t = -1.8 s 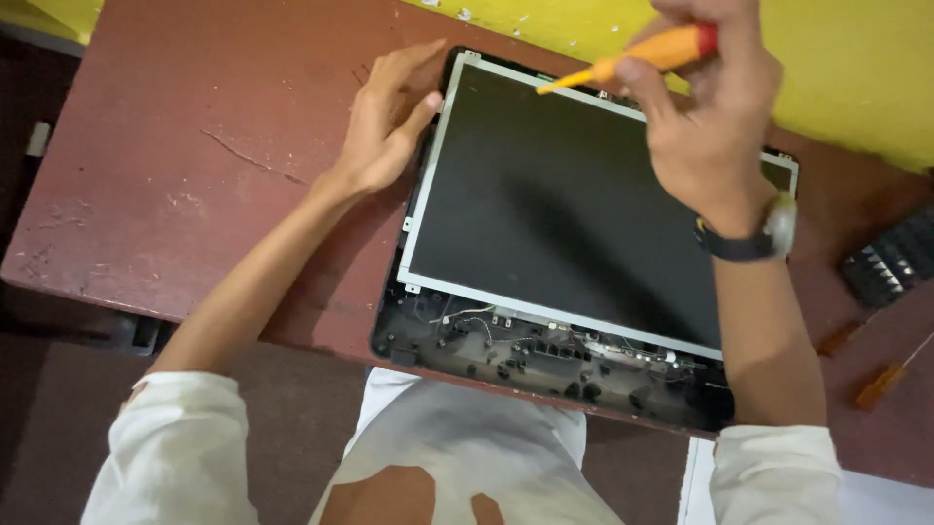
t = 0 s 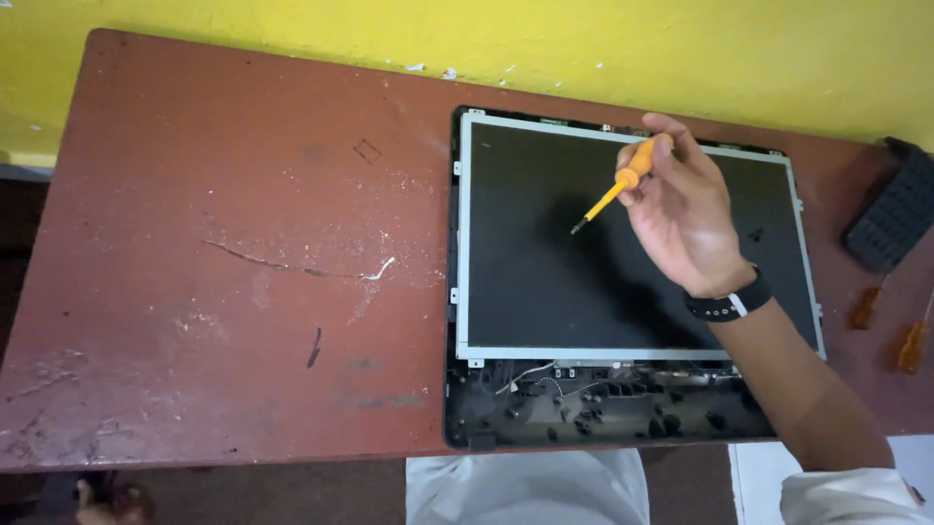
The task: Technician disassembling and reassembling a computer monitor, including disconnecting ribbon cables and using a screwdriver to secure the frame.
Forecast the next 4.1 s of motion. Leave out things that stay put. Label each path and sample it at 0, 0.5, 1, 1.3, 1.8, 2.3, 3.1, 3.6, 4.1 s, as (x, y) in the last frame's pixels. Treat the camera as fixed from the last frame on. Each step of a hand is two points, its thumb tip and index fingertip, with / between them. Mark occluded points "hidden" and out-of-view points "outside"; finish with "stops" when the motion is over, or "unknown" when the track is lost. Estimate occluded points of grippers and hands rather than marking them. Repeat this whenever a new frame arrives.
orange screwdriver with red cap: (623, 181) (643, 179) (706, 180) (728, 188) (737, 196) (744, 196) (773, 212) (725, 176) (641, 122)
black plastic monitor bezel: hidden hidden (30, 293) (171, 324) (142, 300) (183, 304) (94, 309) (94, 327) (55, 261)
right hand: (662, 143)/(650, 122) (682, 135)/(672, 111) (761, 128)/(746, 105) (786, 139)/(771, 113) (793, 145)/(782, 123) (804, 144)/(792, 119) (834, 157)/(826, 135) (776, 127)/(766, 101) (688, 79)/(687, 44)

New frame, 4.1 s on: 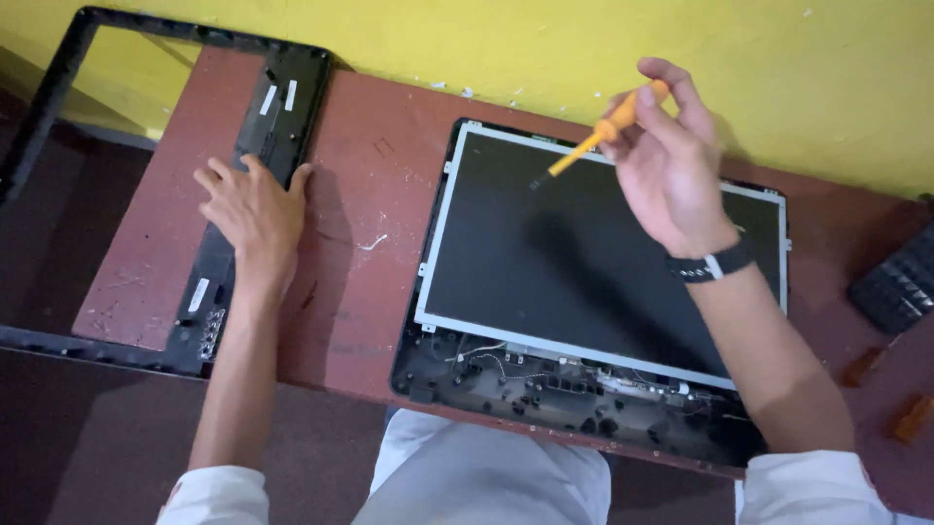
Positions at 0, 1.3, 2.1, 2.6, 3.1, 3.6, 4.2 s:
orange screwdriver with red cap: (601, 134) (500, 51) (495, 53) (475, 54) (469, 52) (468, 61) (477, 60)
black plastic monitor bezel: (153, 193) (170, 174) stops
left hand: (311, 164)/(241, 160) (465, 120)/(483, 103) stops
right hand: (638, 99)/(644, 70) (490, 40)/outside (481, 46)/outside (476, 27)/outside (465, 11)/outside (461, 21)/(444, 7) (464, 28)/(460, 11)

